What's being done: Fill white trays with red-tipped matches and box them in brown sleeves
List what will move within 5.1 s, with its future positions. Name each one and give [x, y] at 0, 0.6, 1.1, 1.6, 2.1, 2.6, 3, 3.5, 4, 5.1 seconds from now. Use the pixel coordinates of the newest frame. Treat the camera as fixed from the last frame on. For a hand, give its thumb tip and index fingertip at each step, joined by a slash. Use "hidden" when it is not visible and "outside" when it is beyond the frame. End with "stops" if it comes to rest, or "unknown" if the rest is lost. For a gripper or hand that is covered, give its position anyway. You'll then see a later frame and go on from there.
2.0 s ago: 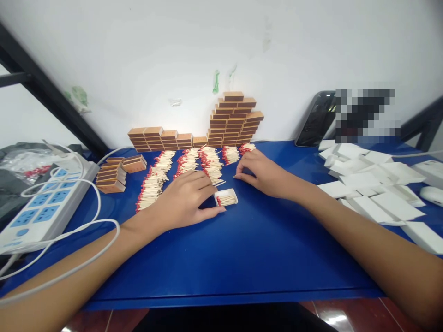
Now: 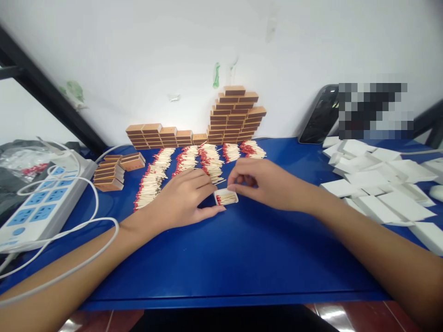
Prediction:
red-tipped match: hidden [254, 165] [240, 173] [226, 192] hidden hidden hidden hidden hidden hidden
red-tipped match: hidden hidden hidden hidden hidden hidden [252, 163] [249, 167] [223, 193] hidden
right hand: [232, 185]/[235, 189] [253, 168]/[260, 169] [242, 175]/[249, 178] [230, 190]/[234, 192] [228, 190]/[233, 194] [256, 160]/[260, 163] [252, 165]/[255, 166] [249, 167]/[254, 170] [230, 186]/[232, 190] [253, 165]/[259, 168]

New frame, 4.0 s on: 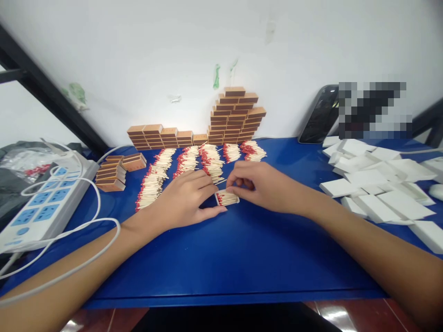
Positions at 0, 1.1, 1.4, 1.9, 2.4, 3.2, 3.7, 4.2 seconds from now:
red-tipped match: hidden [250, 166] [238, 178] [225, 191] hidden hidden hidden hidden
red-tipped match: hidden hidden hidden hidden hidden hidden [253, 165] [232, 191]
right hand: [230, 185]/[232, 189] [253, 164]/[259, 167] [244, 177]/[248, 179] [231, 189]/[232, 191] [231, 186]/[239, 188] [257, 158]/[259, 159] [257, 165]/[261, 169] [240, 189]/[240, 192]

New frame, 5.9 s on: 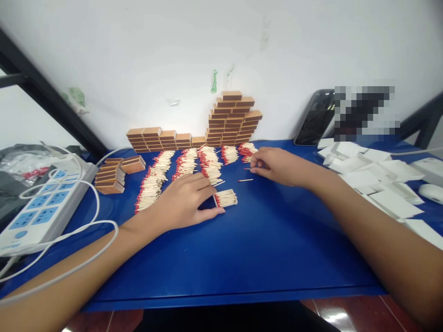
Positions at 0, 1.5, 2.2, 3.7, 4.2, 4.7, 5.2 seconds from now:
red-tipped match: hidden hidden hidden hidden [251, 164] [248, 166] [233, 192]
right hand: [252, 168]/[255, 171] [248, 165]/[251, 169] [253, 165]/[254, 167] [231, 184]/[234, 187] [255, 166]/[254, 166] [253, 165]/[257, 169] [239, 191]/[243, 193]

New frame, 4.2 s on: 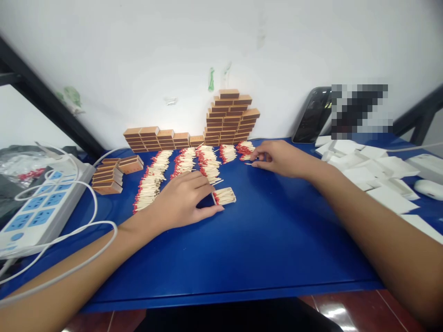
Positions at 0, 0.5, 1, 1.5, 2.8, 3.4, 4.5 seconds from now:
red-tipped match: [249, 163] [246, 165] [231, 191] [223, 197] hidden hidden hidden
right hand: [253, 164]/[252, 164] [252, 164]/[255, 168] [237, 190]/[242, 191] [230, 194]/[231, 197] [228, 193]/[228, 197] [228, 191]/[229, 194] [245, 182]/[249, 184]

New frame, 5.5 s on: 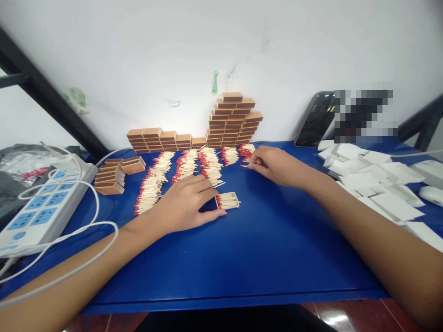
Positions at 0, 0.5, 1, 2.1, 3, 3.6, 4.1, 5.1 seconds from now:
red-tipped match: [245, 166] [226, 198] hidden hidden hidden hidden hidden hidden
right hand: [249, 166]/[252, 170] [233, 198]/[236, 202] [237, 198]/[238, 201] [243, 192]/[245, 193] [224, 200]/[229, 200] [224, 196]/[230, 197] [239, 165]/[245, 171] [241, 86]/[250, 99]

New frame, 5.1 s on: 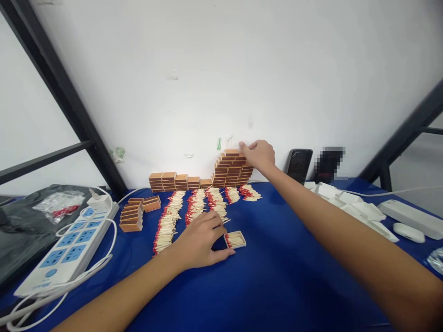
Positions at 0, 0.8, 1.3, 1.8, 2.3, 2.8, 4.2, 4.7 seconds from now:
white matchbox tray: [235, 240] [216, 205] [220, 209] [223, 215] hidden hidden hidden hidden
brown matchbox sleeve: [235, 151] [240, 198] [240, 200] [233, 207] [229, 211] [193, 177] stops
left hand: [235, 253]/[227, 239] [218, 212]/[211, 206] [220, 216]/[216, 209] [226, 224]/[221, 210] [228, 227]/[223, 214] [190, 183]/[188, 174] [197, 177]/[200, 177] [196, 178]/[197, 180]
right hand: [240, 145]/[247, 153] [239, 186]/[246, 196] [239, 193]/[243, 205] [236, 203]/[228, 199] [233, 217]/[222, 202] [237, 202]/[232, 202] [238, 198]/[249, 211] [278, 191]/[287, 192]

